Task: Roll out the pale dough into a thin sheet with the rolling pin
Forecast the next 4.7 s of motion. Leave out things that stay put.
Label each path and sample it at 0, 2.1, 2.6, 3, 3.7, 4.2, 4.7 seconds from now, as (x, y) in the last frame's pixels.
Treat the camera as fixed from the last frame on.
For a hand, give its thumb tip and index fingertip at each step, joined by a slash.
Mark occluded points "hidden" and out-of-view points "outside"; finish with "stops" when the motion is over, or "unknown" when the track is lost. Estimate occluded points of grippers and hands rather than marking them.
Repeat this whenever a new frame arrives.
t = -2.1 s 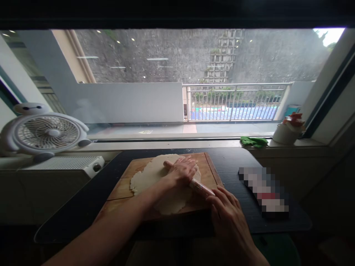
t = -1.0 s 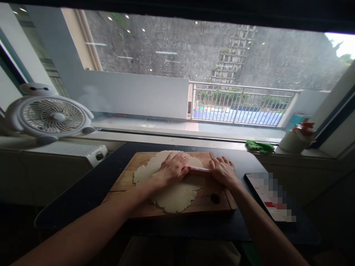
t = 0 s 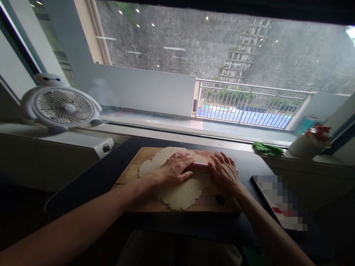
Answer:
wooden rolling pin with red label: (199, 166) (198, 154) (195, 136) (200, 118) (210, 162) (185, 180) (186, 187)
pale dough sheet: (173, 181) (175, 180) (177, 175) (176, 163) (174, 170) (175, 180) (175, 180)
left hand: (192, 172)/(196, 161) (172, 148)/(169, 150) (177, 142)/(177, 143) (158, 147)/(161, 148) (164, 187)/(166, 189) (164, 158)/(170, 155) (170, 173)/(173, 164)
right hand: (211, 164)/(211, 157) (207, 161)/(207, 160) (190, 147)/(192, 144) (193, 128)/(198, 127) (216, 172)/(217, 171) (187, 184)/(187, 183) (202, 172)/(201, 170)

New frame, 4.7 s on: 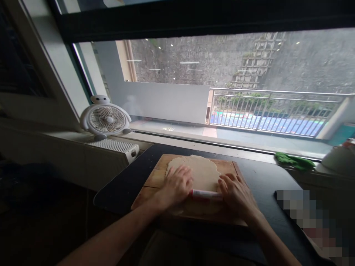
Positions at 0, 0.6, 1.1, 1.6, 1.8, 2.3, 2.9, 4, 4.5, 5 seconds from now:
wooden rolling pin with red label: (205, 195) (203, 188) (203, 184) (205, 182) (204, 186) (204, 183) (206, 186) (209, 178) (232, 184) (232, 181)
left hand: (191, 180)/(193, 172) (191, 170)/(191, 167) (191, 168)/(192, 167) (195, 164)/(194, 164) (195, 168)/(193, 163) (195, 166)/(193, 161) (195, 168)/(194, 162) (207, 169)/(208, 165) (227, 168)/(227, 169) (226, 171)/(226, 169)
right hand: (222, 181)/(219, 179) (220, 165)/(220, 163) (221, 166)/(220, 166) (226, 170)/(225, 173) (227, 175)/(224, 175) (227, 173)/(225, 173) (227, 176)/(225, 176) (226, 161)/(228, 161) (260, 185)/(260, 197) (259, 189)/(258, 198)

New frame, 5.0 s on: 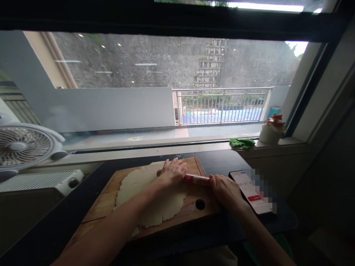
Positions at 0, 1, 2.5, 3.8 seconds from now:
wooden rolling pin with red label: (192, 178) (191, 180) (167, 178) (144, 187)
left hand: (186, 171)/(188, 167) (184, 170)/(186, 167) (151, 185)/(153, 181) (128, 200)/(128, 188)
right hand: (212, 178)/(215, 186) (209, 181)/(211, 188) (191, 163)/(194, 169) (153, 157)/(154, 155)

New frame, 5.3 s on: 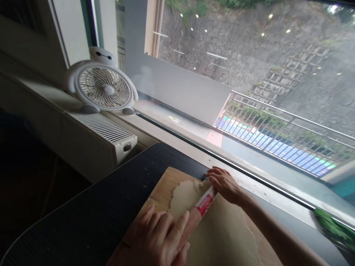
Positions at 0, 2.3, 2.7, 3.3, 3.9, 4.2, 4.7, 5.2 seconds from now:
wooden rolling pin with red label: (197, 211) (199, 216) (183, 242) (190, 214) (188, 202) (170, 225) (167, 235) (229, 265)
right hand: (210, 176)/(204, 176) (192, 167)/(193, 159) (171, 179)/(174, 163) outside/(199, 234) (207, 233)/(208, 217) (193, 265)/(200, 223) outside/(196, 244) outside

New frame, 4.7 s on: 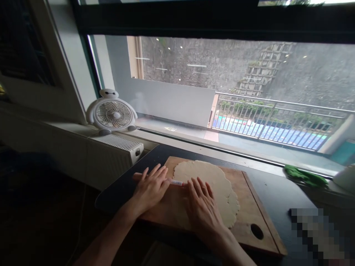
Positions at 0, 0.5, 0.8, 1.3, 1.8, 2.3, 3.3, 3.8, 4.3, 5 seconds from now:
wooden rolling pin with red label: (172, 183) (208, 190) (218, 199) (219, 199) (218, 201) (218, 206) (219, 215) (220, 222) (220, 225) (219, 212)
left hand: (169, 181)/(170, 171) (195, 177)/(197, 180) (197, 187)/(200, 181) (203, 187)/(203, 178) (202, 193)/(203, 183) (199, 205)/(203, 188) (200, 223)/(203, 197) (199, 230)/(202, 201) (200, 235)/(204, 207) (203, 220)/(205, 195)
right hand: (189, 198)/(187, 182) (243, 200)/(237, 202) (229, 195)/(228, 187) (227, 194)/(228, 185) (229, 199)/(227, 191) (229, 209)/(229, 194) (229, 223)/(233, 202) (230, 233)/(234, 209) (230, 239)/(235, 213) (230, 222)/(233, 201)

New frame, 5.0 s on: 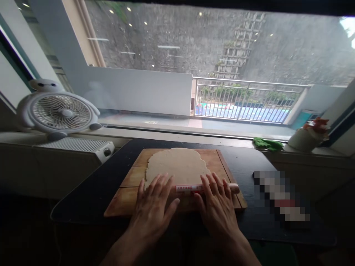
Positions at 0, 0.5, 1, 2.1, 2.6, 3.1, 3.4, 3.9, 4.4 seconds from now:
wooden rolling pin with red label: (190, 190) (189, 187) (188, 185) (190, 195) (189, 195) (190, 193) (196, 182) (227, 194) (229, 187)
left hand: (175, 201)/(175, 179) (176, 197)/(176, 177) (177, 192)/(176, 174) (172, 211)/(174, 186) (172, 215)/(173, 189) (173, 213)/(174, 187) (184, 175)/(184, 165) (211, 165)/(210, 158) (223, 155)/(219, 151)
right hand: (199, 196)/(202, 177) (200, 192)/(202, 175) (199, 186)/(201, 172) (201, 202)/(203, 182) (201, 205)/(204, 183) (200, 199)/(203, 179) (220, 190)/(214, 180) (260, 226)/(253, 203) (266, 216)/(259, 198)

